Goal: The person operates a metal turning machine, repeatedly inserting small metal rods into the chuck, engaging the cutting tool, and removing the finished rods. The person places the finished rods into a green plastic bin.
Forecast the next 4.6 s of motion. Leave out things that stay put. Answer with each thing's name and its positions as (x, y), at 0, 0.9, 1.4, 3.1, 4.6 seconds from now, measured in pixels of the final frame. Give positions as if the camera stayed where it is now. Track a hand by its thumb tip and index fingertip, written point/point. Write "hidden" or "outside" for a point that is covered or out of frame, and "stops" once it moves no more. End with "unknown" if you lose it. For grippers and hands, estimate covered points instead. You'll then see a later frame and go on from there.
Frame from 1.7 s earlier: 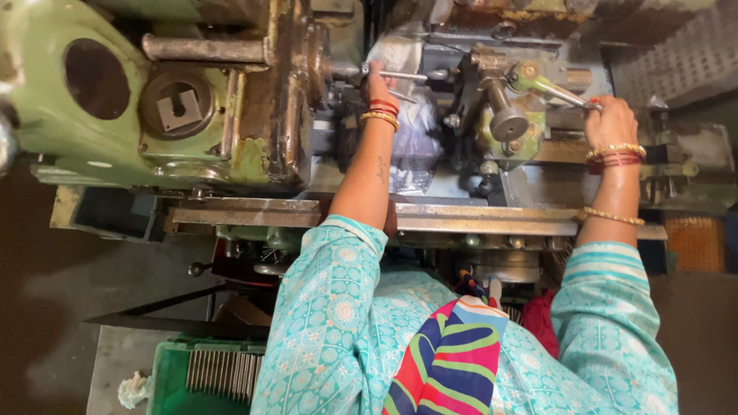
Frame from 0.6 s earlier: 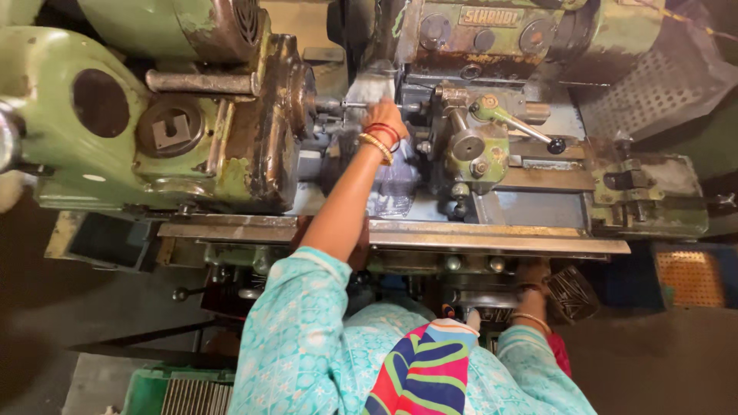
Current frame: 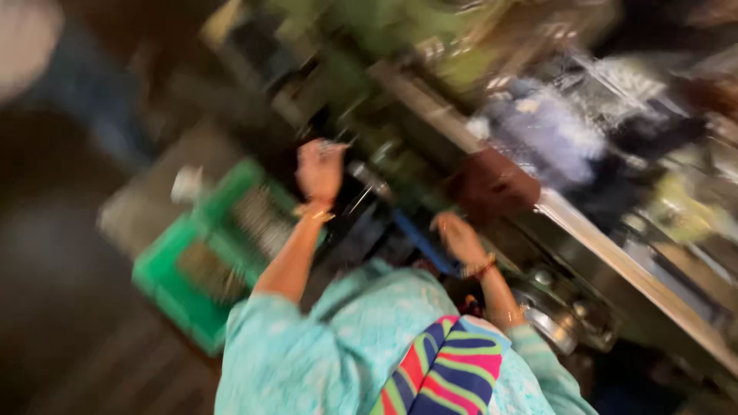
steel rod: (524, 129) (337, 218) (331, 218) hidden hidden
steel rod: hidden hidden hidden (324, 188) (354, 197)
round metal driving clamp: (329, 148) (369, 207) (443, 171) (339, 183) (382, 198)
small metal key: hidden hidden hidden (386, 182) (422, 207)
left hand: (337, 146)/(331, 145) (371, 215)/(362, 198) (341, 231)/(335, 222) (333, 188)/(336, 184) (395, 199)/(377, 197)
right hand: (441, 223)/(437, 228) (389, 204)/(383, 208) (450, 179)/(450, 181) (399, 184)/(392, 193) (419, 205)/(412, 214)

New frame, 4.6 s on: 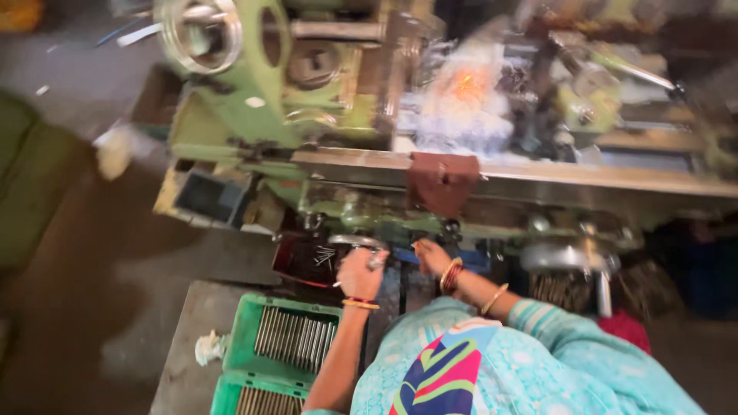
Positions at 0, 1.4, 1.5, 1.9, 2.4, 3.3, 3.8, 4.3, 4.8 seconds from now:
tailstock lever with black knob: (632, 69) (632, 69) (632, 69) (632, 69) (632, 69) (649, 100) (649, 99) (645, 105) (642, 113)
steel rod: hidden (535, 58) (535, 58) (535, 58) (535, 58) (535, 58) (535, 58) (561, 32) (550, 56)
steel rod: (352, 274) (360, 264) (361, 262) (368, 250) (470, 98) (507, 111) (506, 109) (496, 109) (491, 122)
round metal driving clamp: (375, 261) (358, 262) (359, 261) (365, 250) (458, 72) (484, 92) (485, 90) (484, 90) (477, 101)
small metal key: (415, 246) outside outside (693, 248) (719, 88) hidden hidden hidden hidden
left hand: (385, 254)/(371, 262) (372, 246)/(365, 265) (373, 244)/(365, 264) (383, 231)/(374, 250) (470, 77)/(473, 98) (494, 86)/(493, 95) (494, 84)/(494, 92) (496, 84)/(496, 94) (485, 93)/(484, 100)
right hand: (412, 246)/(412, 256) outside outside (696, 231)/(675, 263) (715, 90)/(715, 96) (677, 125)/(675, 123) (675, 125)/(675, 122) (675, 126)/(671, 125) (669, 138)/(666, 134)

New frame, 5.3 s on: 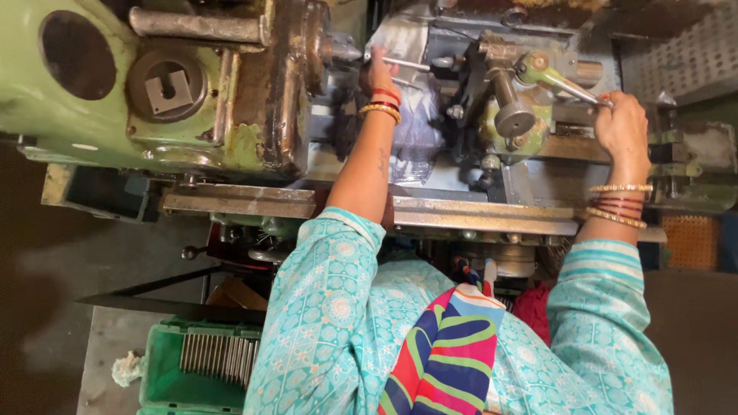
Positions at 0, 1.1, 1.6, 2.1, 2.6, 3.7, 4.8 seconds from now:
steel rod: (404, 83) hidden (133, 321) outside outside hidden hidden
steel rod: (399, 62) (393, 48) hidden hidden hidden hidden hidden
round metal driving clamp: hidden hidden (203, 244) (276, 289) (258, 303) (372, 226) (244, 285)
small metal key: hidden hidden hidden (297, 267) hidden hidden (265, 283)
left hand: (373, 42)/(381, 48) (434, 90)/(405, 55) (189, 248)/(182, 252) (278, 296)/(256, 291) (271, 308)/(253, 301) (270, 386)/(259, 382) (240, 300)/(235, 281)
right hand: (602, 102)/(602, 100) (584, 211)/(589, 205) (405, 259)/(404, 253) (292, 267)/(297, 271) (286, 294)/(287, 300) (394, 221)/(399, 223) (266, 277)/(267, 284)

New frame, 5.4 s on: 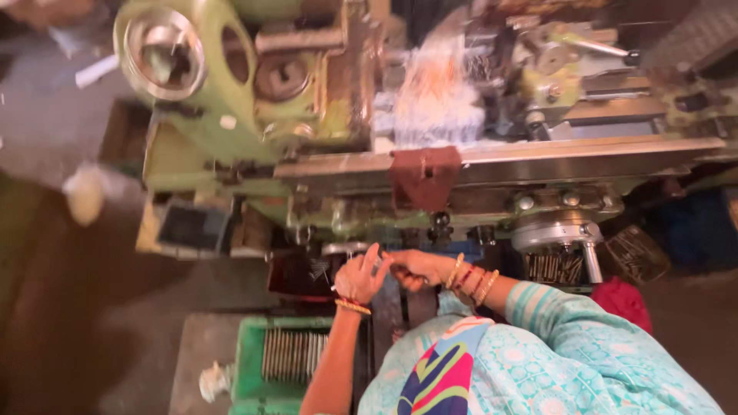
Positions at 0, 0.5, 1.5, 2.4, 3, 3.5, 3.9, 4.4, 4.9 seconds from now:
tailstock lever with black knob: (596, 47) (596, 47) (596, 47) (596, 47) (605, 67) (605, 70) (599, 71) stops
steel rod: (349, 278) (375, 265) (384, 215) (451, 81) (451, 102) (454, 104) stops
round metal driving clamp: (379, 262) (401, 263) (382, 215) (439, 45) (438, 89) stops
small metal key: hidden hidden (572, 158) (665, 70) hidden hidden hidden hidden hidden
left hand: (387, 259)/(375, 253) (412, 251)/(396, 264) (394, 195)/(381, 214) (461, 47)/(457, 71) (447, 85)/(448, 88) stops
right hand: (386, 256)/(401, 270) (414, 243)/(425, 263) (566, 160)/(560, 166) (652, 73)/(654, 78) (624, 86)/(622, 84) (626, 93)/(622, 88) stops

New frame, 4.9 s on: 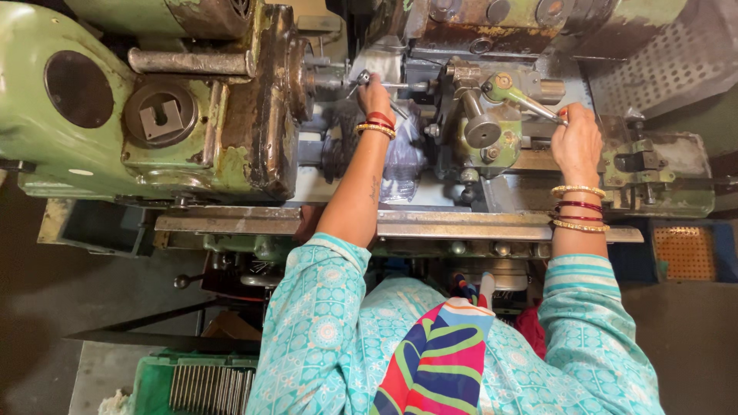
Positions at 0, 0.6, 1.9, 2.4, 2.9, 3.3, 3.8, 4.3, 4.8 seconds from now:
steel rod: (390, 84) (388, 109) (382, 109) (363, 123) (154, 374) outside outside outside outside
steel rod: (389, 101) (386, 89) (381, 82) stops
round metal driving clamp: (348, 83) hidden hidden hidden (220, 305) (232, 350) (251, 379) (247, 337) (341, 259)
round metal driving clamp: (363, 78) (357, 78) (345, 82) hidden hidden hidden hidden hidden hidden
left hand: (372, 73)/(375, 75) (366, 74)/(367, 80) (369, 70)/(369, 75) (370, 118)/(346, 88) (220, 299)/(207, 301) (233, 356)/(221, 354) (264, 371)/(247, 363) (258, 341)/(241, 336) (274, 386)/(265, 384)
right hand: (566, 125)/(563, 116) (558, 136)/(558, 130) (706, 184)/(708, 171) (596, 235)/(594, 237) (335, 300)/(336, 299) (264, 324)/(262, 329) (271, 360)/(270, 368) (279, 311)/(279, 314) (362, 254)/(365, 257)

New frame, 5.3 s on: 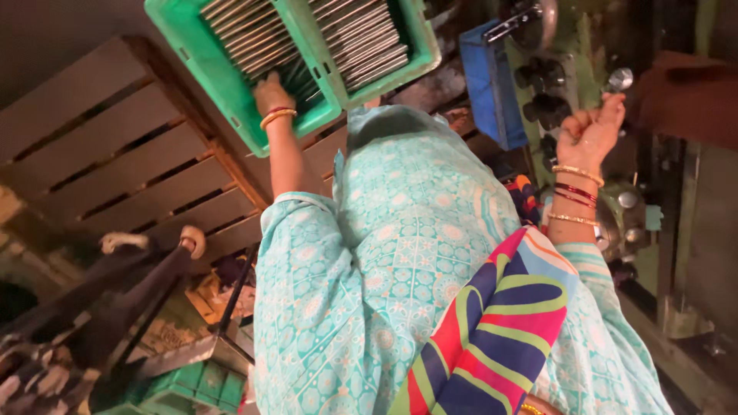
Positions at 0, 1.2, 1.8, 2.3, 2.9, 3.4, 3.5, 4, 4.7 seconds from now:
steel rod: hidden (517, 42) (595, 43) (653, 89) outside outside outside outside outside
round metal driving clamp: (620, 80) outside (599, 99) (657, 89) outside outside outside outside outside
small metal key: hidden (587, 8) hidden hidden outside outside outside outside hidden
left hand: (279, 89)/(277, 77) outside (614, 101)/(603, 93) (685, 99)/(651, 84) outside outside outside outside outside
right hand: (625, 99)/(608, 101) (595, 14)/(591, 13) (557, 81)/(543, 118) (646, 142)/(630, 149) outside outside outside outside outside

